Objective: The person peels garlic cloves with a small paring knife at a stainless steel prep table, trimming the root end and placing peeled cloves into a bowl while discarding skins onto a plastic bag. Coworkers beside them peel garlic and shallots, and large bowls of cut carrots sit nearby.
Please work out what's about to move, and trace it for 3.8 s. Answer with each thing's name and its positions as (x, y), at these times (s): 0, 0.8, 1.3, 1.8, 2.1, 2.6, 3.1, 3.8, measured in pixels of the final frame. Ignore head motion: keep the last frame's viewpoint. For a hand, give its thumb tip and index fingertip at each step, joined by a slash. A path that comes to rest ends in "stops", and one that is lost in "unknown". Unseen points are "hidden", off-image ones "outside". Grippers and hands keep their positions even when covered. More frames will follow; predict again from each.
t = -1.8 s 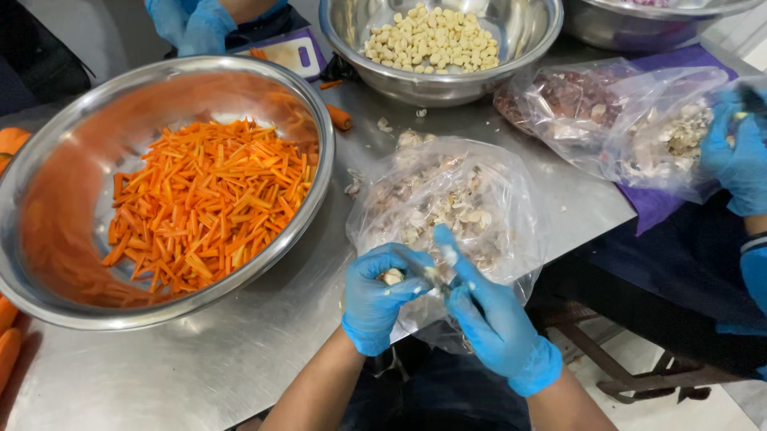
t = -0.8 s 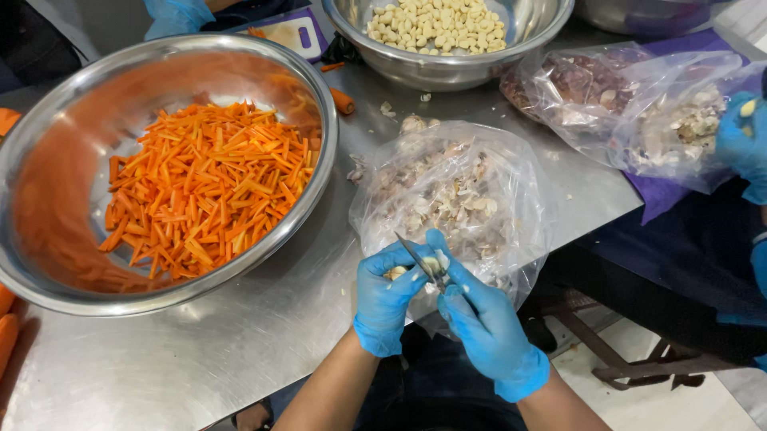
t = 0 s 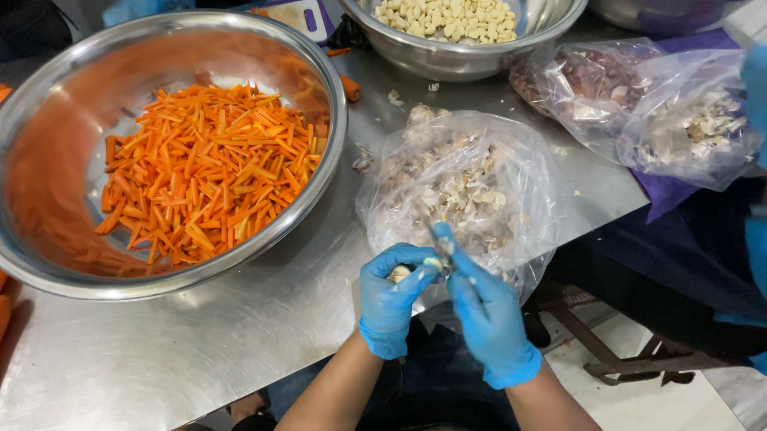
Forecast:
small paring knife: (446, 261) (431, 258) (383, 268) (371, 278) (388, 268) (369, 236) (303, 228) (291, 238)
cluster of garlic cloves: hidden hidden hidden hidden (347, 238) (330, 223) (309, 228) (305, 237)
left hand: (429, 269)/(431, 260) (381, 57)/(352, 25) (377, 248)/(370, 205) (371, 252)/(345, 208) (363, 248)/(359, 221) (331, 232)/(339, 207) (312, 237)/(322, 226) (304, 249)/(311, 232)
right hand: (456, 280)/(450, 239) (419, 262)/(419, 251) (376, 273)/(380, 266) (355, 281)/(355, 278) (369, 274)/(380, 254) (368, 245)/(375, 213) (311, 238)/(304, 207) (302, 243)/(299, 219)

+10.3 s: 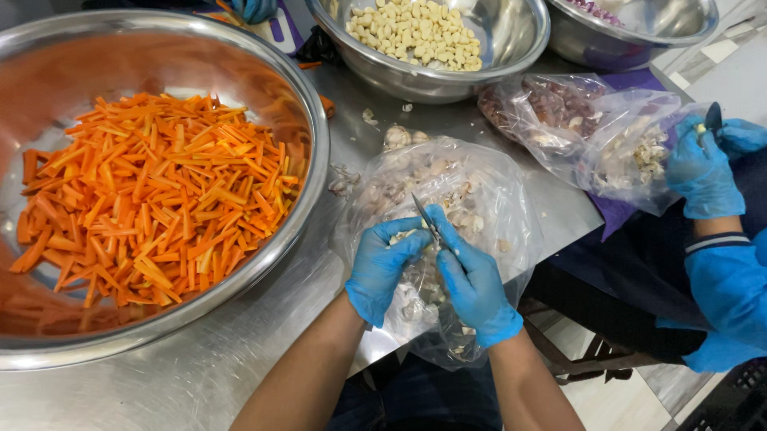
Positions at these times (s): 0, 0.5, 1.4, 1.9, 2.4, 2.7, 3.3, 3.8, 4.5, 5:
small paring knife: (436, 235) (432, 240) (437, 237) (430, 251) (440, 246) (443, 247) (466, 249) (458, 244) (515, 233) (455, 261)
cluster of garlic cloves: (401, 236) (401, 238) (395, 236) (397, 236) (399, 240) (403, 243) (408, 261) (421, 130) (478, 238) (438, 250)
left hand: (419, 236)/(425, 223) (419, 238)/(424, 228) (411, 233)/(417, 225) (414, 237)/(420, 219) (418, 236)/(423, 229) (427, 238)/(428, 235) (414, 234)/(423, 254) (415, 76)/(419, 91) (485, 235)/(500, 237) (436, 246)/(447, 247)
right hand: (441, 256)/(436, 214) (439, 258)/(435, 217) (445, 252)/(433, 226) (431, 263)/(426, 234) (448, 258)/(432, 235) (452, 262)/(438, 240) (465, 263)/(461, 223) (448, 251)/(437, 234) (512, 251)/(515, 211) (467, 282)/(466, 227)

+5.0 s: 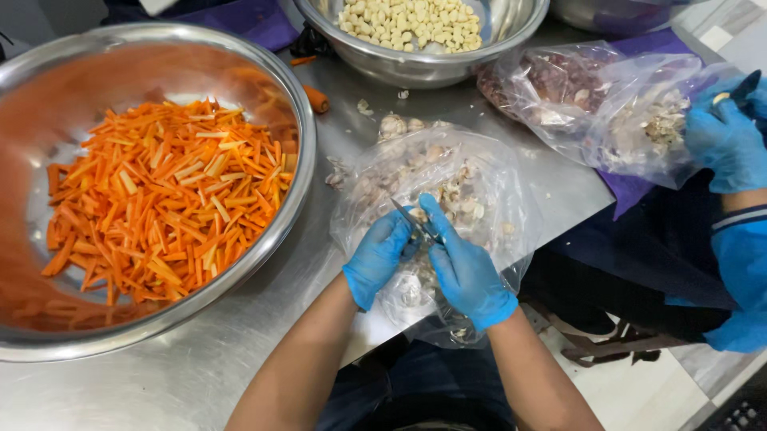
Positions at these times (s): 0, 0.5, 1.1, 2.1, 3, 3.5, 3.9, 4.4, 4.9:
small paring knife: (424, 232) (410, 232) (396, 224) (411, 213) (401, 230) (397, 227) (402, 230) (407, 220) (431, 210)
cluster of garlic cloves: (416, 224) (413, 231) (406, 229) stops
left hand: (412, 220)/(425, 221) (414, 232)/(429, 231) (408, 231)/(425, 230) (413, 233)/(418, 230) (404, 225)/(405, 223) (402, 221)/(407, 220) (406, 223)/(412, 221) (412, 228)/(419, 222) (420, 240)/(414, 221)
right hand: (436, 252)/(434, 200) (425, 250)/(415, 210) (407, 241)/(403, 216) (422, 234)/(416, 211) (411, 246)/(407, 210) (411, 245)/(407, 198) (415, 252)/(406, 206) (419, 237)/(416, 211) (433, 228)/(423, 221)

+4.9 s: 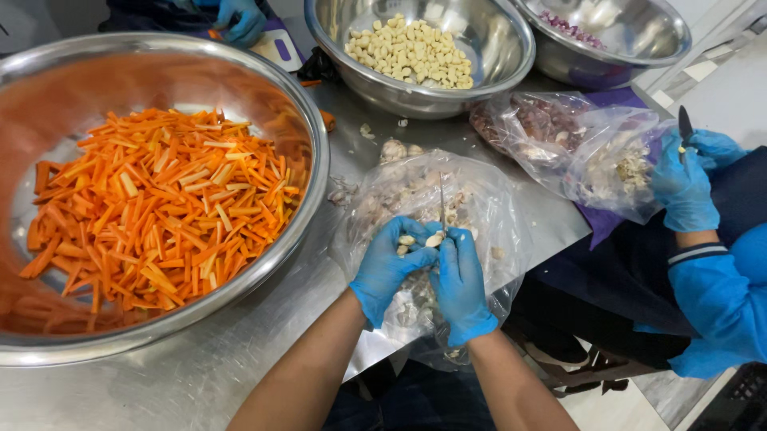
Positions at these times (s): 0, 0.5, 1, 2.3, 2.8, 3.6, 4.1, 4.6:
small paring knife: (443, 225) (444, 245) (444, 246) (432, 256) (425, 251) (434, 265) (433, 260) (433, 254)
cluster of garlic cloves: (417, 242) (408, 240) (410, 241) (411, 243) (412, 252) (409, 250) (403, 241) (398, 247)
left hand: (432, 253)/(426, 235) (420, 237)/(419, 232) (417, 239)/(422, 230) (418, 249)/(425, 242) (415, 246)/(422, 243) (406, 237)/(418, 231) (416, 242)/(420, 232) (419, 248)/(423, 240)
right hand: (445, 242)/(435, 235) (452, 240)/(437, 242) (451, 242)/(435, 244) (445, 278)/(432, 235) (439, 271)/(430, 230) (434, 270)/(432, 229) (439, 271)/(445, 225) (436, 279)/(432, 236)

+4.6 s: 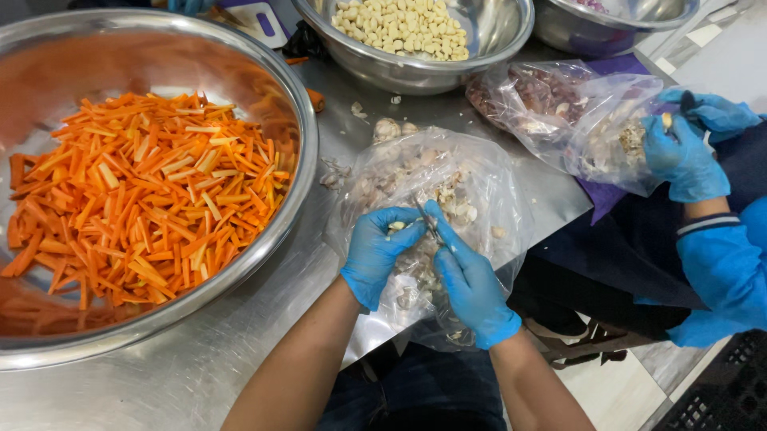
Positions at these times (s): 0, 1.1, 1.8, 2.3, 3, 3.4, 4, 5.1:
small paring knife: (435, 232) (433, 231) (437, 234) (441, 250) (435, 239) (452, 238) (467, 221) (469, 219)
cluster of garlic cloves: (399, 226) (396, 225) (406, 223) (414, 232) (420, 236) (420, 230) (387, 267) (423, 224)
left hand: (420, 227)/(424, 218) (418, 224)/(420, 215) (411, 226)/(418, 211) (419, 236)/(428, 227) (421, 235)/(429, 227) (431, 233)/(439, 219) (421, 278)/(417, 244) (425, 231)/(433, 220)
right hand: (439, 258)/(434, 213) (438, 252)/(435, 216) (442, 246)/(432, 219) (450, 267)/(446, 214) (445, 261)/(439, 221) (455, 251)/(446, 218) (471, 239)/(460, 215) (475, 233)/(460, 198)

